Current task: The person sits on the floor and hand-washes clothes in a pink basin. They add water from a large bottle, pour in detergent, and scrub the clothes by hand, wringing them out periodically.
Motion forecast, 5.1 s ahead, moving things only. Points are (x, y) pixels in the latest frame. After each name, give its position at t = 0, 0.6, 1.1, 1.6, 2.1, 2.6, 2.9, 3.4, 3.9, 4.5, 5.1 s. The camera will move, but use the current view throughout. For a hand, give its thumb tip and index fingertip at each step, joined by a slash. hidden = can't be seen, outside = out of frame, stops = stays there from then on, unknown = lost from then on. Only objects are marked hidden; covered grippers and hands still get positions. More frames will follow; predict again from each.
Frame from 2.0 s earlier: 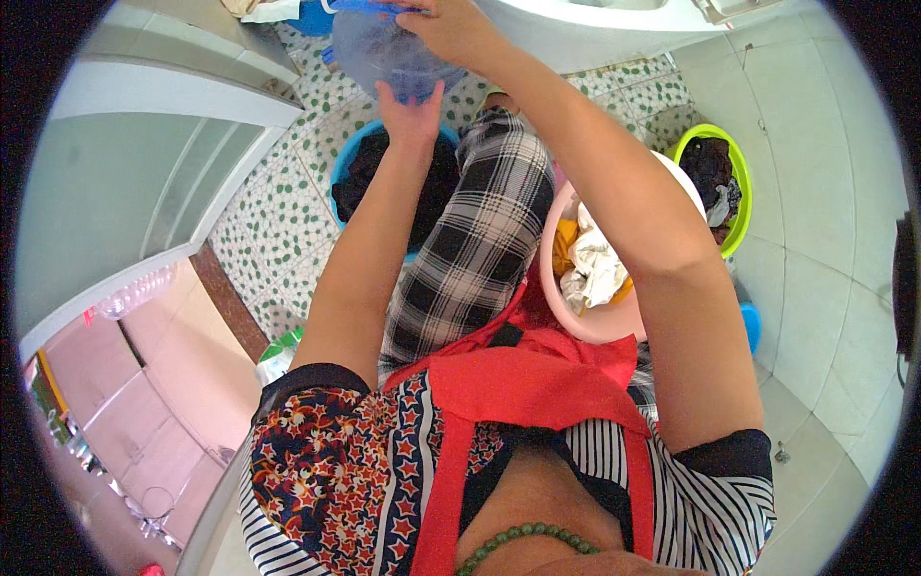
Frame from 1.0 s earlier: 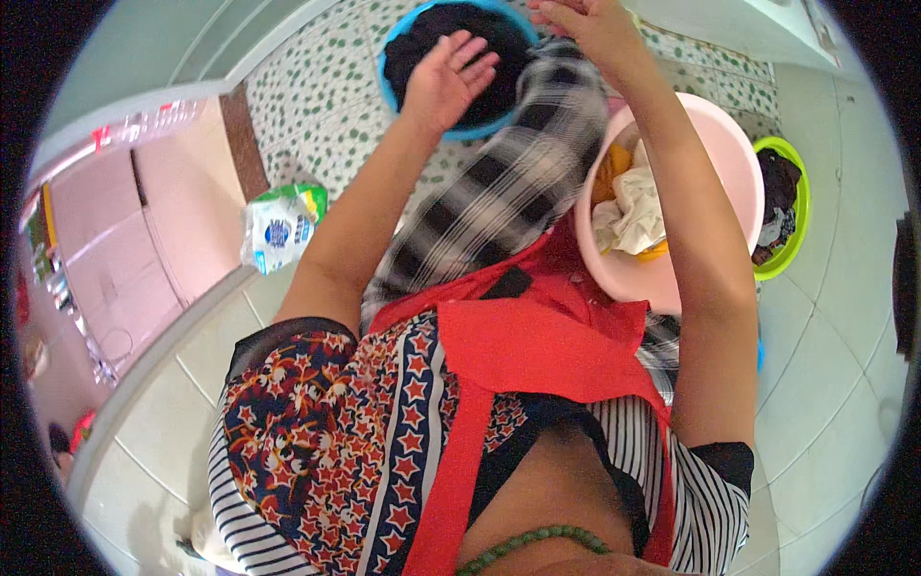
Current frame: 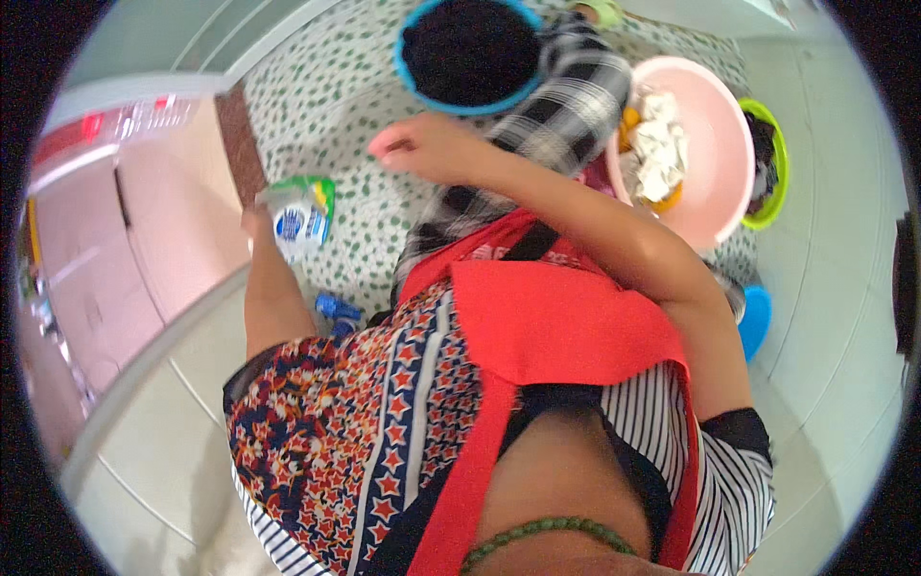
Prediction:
white and green detergent bag: (296, 216) (372, 21) (779, 152) (812, 249) (804, 244) (799, 238) (782, 231) (783, 235) (776, 230) (806, 229) (506, 4)
white cloth: (659, 137) (659, 137) (659, 137) (659, 137) (704, 134) (662, 109) stops
greyish white cloth: hidden hidden hidden hidden (627, 161) (669, 156) (645, 177) stops
left hand: (263, 201)/(255, 204) (265, 37)/(259, 42) unknown
right hand: (386, 163)/(378, 153) (473, 62)/(496, 7) (728, 119)/(764, 121) (807, 302)/(808, 303) (802, 302)/(805, 303) (817, 296)/(819, 292) (796, 278)/(794, 275) (787, 286)/(786, 284) (775, 282)/(774, 281) (744, 260)/(751, 256) (575, 37)/outside

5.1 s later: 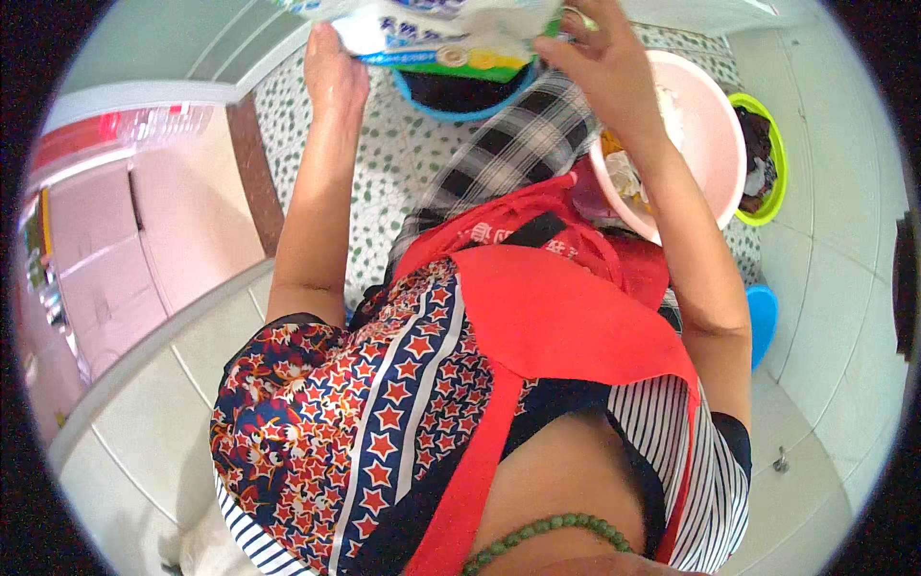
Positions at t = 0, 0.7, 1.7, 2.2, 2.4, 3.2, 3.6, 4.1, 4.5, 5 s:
white and green detergent bag: (429, 23) (287, 258) hidden hidden hidden hidden hidden hidden hidden hidden
white cloth: (668, 115) (668, 115) (647, 138) (667, 133) (660, 121) (679, 148) (632, 172) (646, 168) (670, 147) (637, 166)
left hand: (324, 26)/(341, 11) (308, 246)/(318, 239) (638, 142)/(645, 125) (659, 114)/(666, 97) (651, 147)/(671, 125) (693, 128)/(677, 128) (632, 171)/(645, 156) (633, 149)/(625, 142) (645, 142)/(652, 122) (635, 142)/(625, 134)
right hand: (544, 42)/outside (418, 176)/(403, 157) (626, 186)/(646, 183) (681, 163)/(692, 159) (650, 148)/(676, 133) (702, 147)/(690, 148) (634, 185)/(645, 174) (662, 170)/(661, 168) (660, 164)/(670, 152) (631, 171)/(634, 167)

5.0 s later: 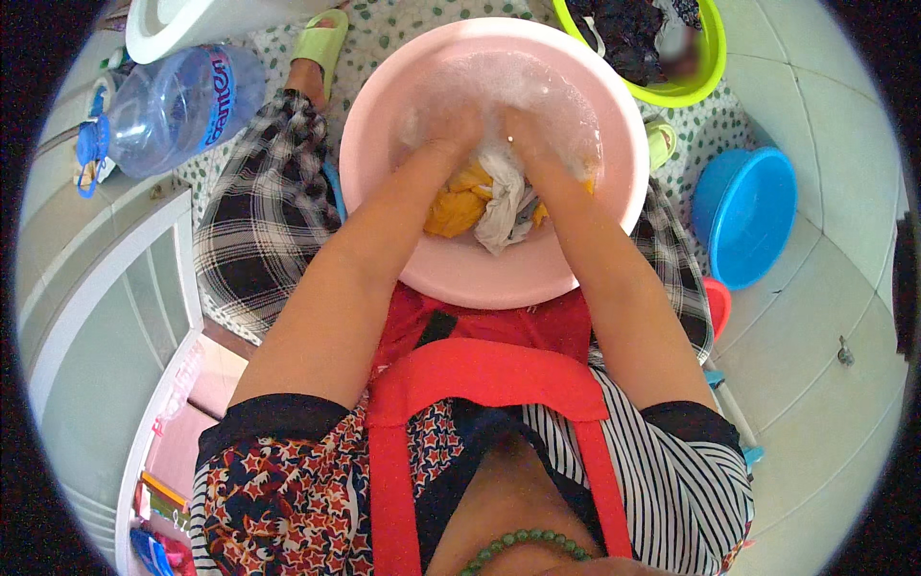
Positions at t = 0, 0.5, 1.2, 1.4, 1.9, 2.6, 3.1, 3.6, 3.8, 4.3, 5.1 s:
white cloth: (491, 127) (501, 118) (528, 137) (528, 137) (528, 137) (528, 137) (470, 131) (499, 191) (537, 261) (494, 142) (487, 115)
left hand: (474, 105)/(466, 100) (470, 87)/(460, 71) (452, 73)/(508, 78) (442, 80)/(495, 83) (421, 152)/(425, 144) (437, 157)/(443, 153) (452, 127)/(434, 107) (465, 129)/(453, 99) (447, 77)/(456, 42) (420, 104)/(408, 70) (482, 97)/(477, 81)
right hand: (503, 122)/(507, 112) (552, 112)/(556, 99) (478, 80)/(485, 75) (447, 122)/(467, 91) (406, 128)/(405, 118) (408, 153)/(408, 137) (490, 144)/(492, 131) (543, 166)/(539, 153) (616, 165)/(605, 151) (572, 105)/(576, 95) (509, 96)/(511, 86)

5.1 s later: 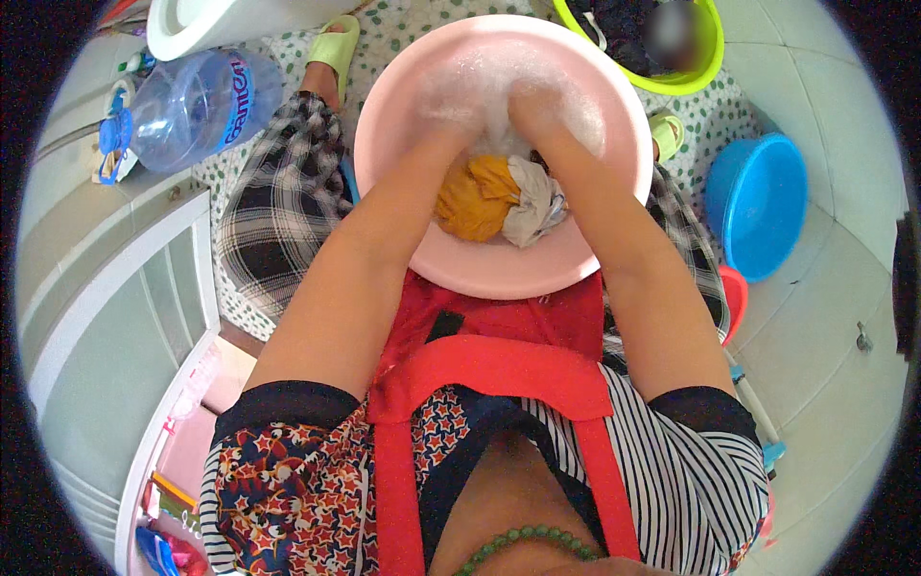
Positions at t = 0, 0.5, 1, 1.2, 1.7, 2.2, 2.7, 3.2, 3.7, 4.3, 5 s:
white cloth: (494, 115) (480, 130) (486, 135) (511, 96) (492, 98) (476, 114) (461, 112) (471, 152) (482, 207) stops
mustard yellow cloth: (476, 197) (476, 197) (476, 197) (476, 197) (473, 175) (527, 203) (543, 209) (543, 223) stops
greyish white cloth: (534, 203) (534, 203) (534, 203) (534, 203) (534, 203) (534, 203) (534, 203) (549, 124) (607, 266) (607, 266) (525, 121)
small maroon cloth: (542, 177) (542, 177) (542, 177) (542, 177) (542, 177) (542, 177) (542, 177) (542, 177) (542, 177) (447, 140) (449, 155)
left hand: (489, 97)/(484, 82) (464, 113)/(451, 98) (487, 134)/(482, 127) (491, 94)/(486, 84) (448, 72)/(449, 68) (449, 116)/(442, 97) (464, 165)/(467, 128) (445, 188)/(449, 160) (465, 137)/(478, 129) (430, 130)/(420, 106) (487, 104)/(474, 86)
right hand: (516, 97)/(518, 86) (491, 131)/(493, 102) (501, 128)/(504, 117) (510, 97)/(511, 95) (427, 173)/(416, 157) (544, 146)/(538, 149) (557, 149)/(540, 145) (548, 127)/(575, 107) (497, 227)/(474, 203) (544, 141)/(541, 111) (520, 128)/(524, 130)

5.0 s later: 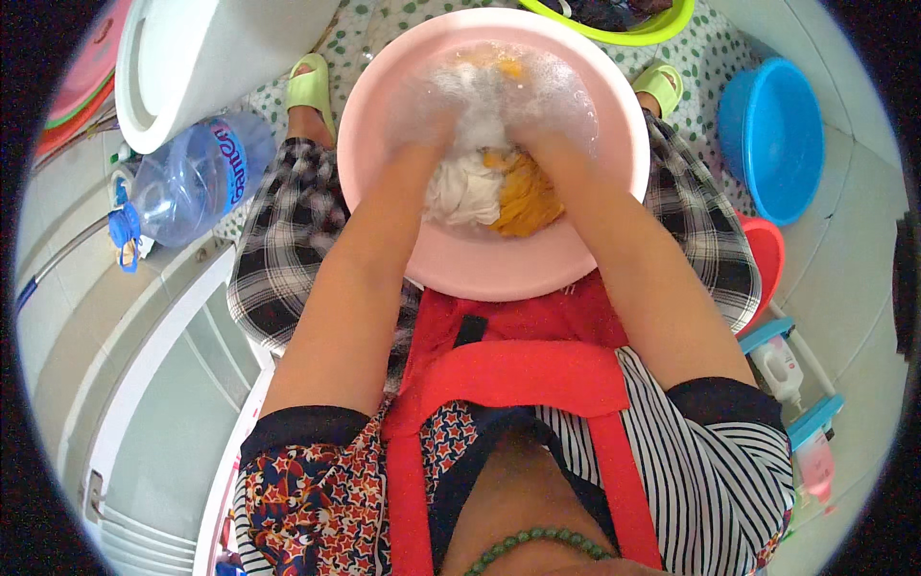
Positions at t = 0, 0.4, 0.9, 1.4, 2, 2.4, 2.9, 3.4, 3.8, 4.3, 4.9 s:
greyish white cloth: (479, 118) (466, 125) (495, 140) (515, 152) stops
small light blue cloth: (455, 131) (452, 148) (477, 152) (458, 161) stops
left hand: (460, 105)/(444, 90) (435, 103)/(430, 97) (479, 134)/(466, 118) (478, 116)/(462, 92) (455, 107)/(446, 88) (463, 158)/(455, 129) (448, 157)/(454, 134) (423, 165)/(428, 154) (414, 178)/(413, 167) (425, 169)/(423, 159) (430, 169)/(428, 158)
right hand: (499, 119)/(507, 119) (466, 131)/(474, 113) (481, 130)/(487, 105) (479, 215)/(482, 218) (486, 154)/(462, 170) (496, 142)/(456, 148) (466, 167)/(454, 153) (467, 205)/(474, 207) (481, 195)/(481, 192) (479, 208)/(485, 203) (550, 94)/(550, 91)

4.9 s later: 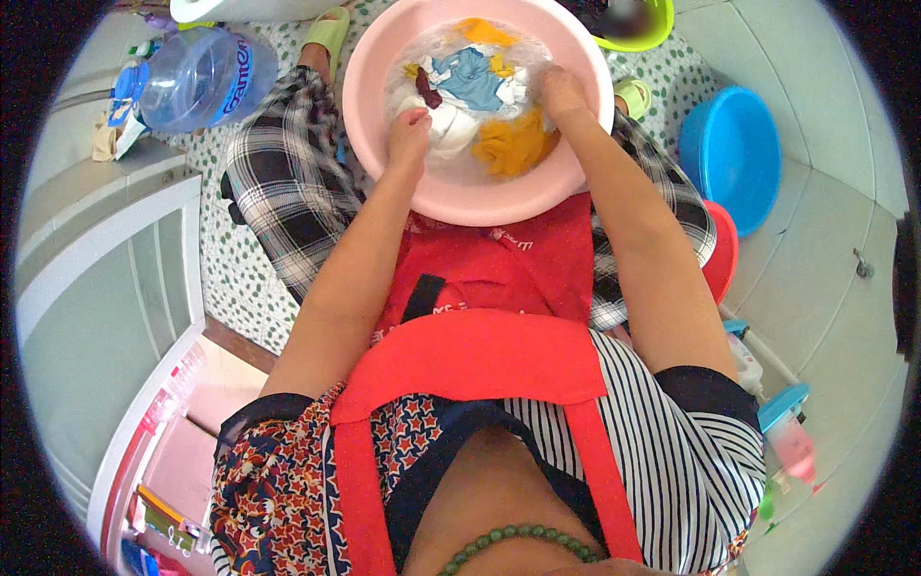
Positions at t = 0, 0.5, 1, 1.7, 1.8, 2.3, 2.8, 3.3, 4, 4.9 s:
white cloth: (450, 128) (450, 128) (450, 123) (455, 123) (459, 120) (458, 82) (459, 105) (456, 71) (466, 118) (472, 99)
mustard yellow cloth: (515, 143) (515, 143) (515, 143) (515, 143) (515, 143) (515, 143) (515, 143) (515, 143) (515, 143) (495, 146)
greyish white cloth: (514, 91) (514, 91) (488, 135) (505, 175) (513, 174) (512, 147) (515, 135) (511, 125) (529, 146) hidden
small light blue cloth: (469, 78) (469, 78) (482, 92) (495, 129) (515, 128) (524, 90) (491, 73) (491, 76) (501, 110) hidden
small maroon cloth: (427, 89) (427, 89) (442, 63) (469, 69) (487, 72) (489, 76) hidden hidden hidden hidden
left hand: (429, 118)/(427, 112) (430, 116)/(428, 110) (458, 114)/(448, 76) (457, 92)/(459, 89) (458, 87)/(460, 86) (456, 106)/(447, 73) (457, 88)/(450, 81) (450, 51)/(453, 58) (465, 104)/(459, 99) (473, 107)/(461, 80)
right hand: (544, 84)/(545, 83) (543, 87)/(537, 85) (499, 130)/(509, 120) (489, 98)/(488, 94) (504, 105)/(507, 97) (505, 116)/(516, 87) (500, 93)/(504, 78) (484, 82)/(492, 78) (491, 106)/(496, 98) (479, 116)/(486, 91)

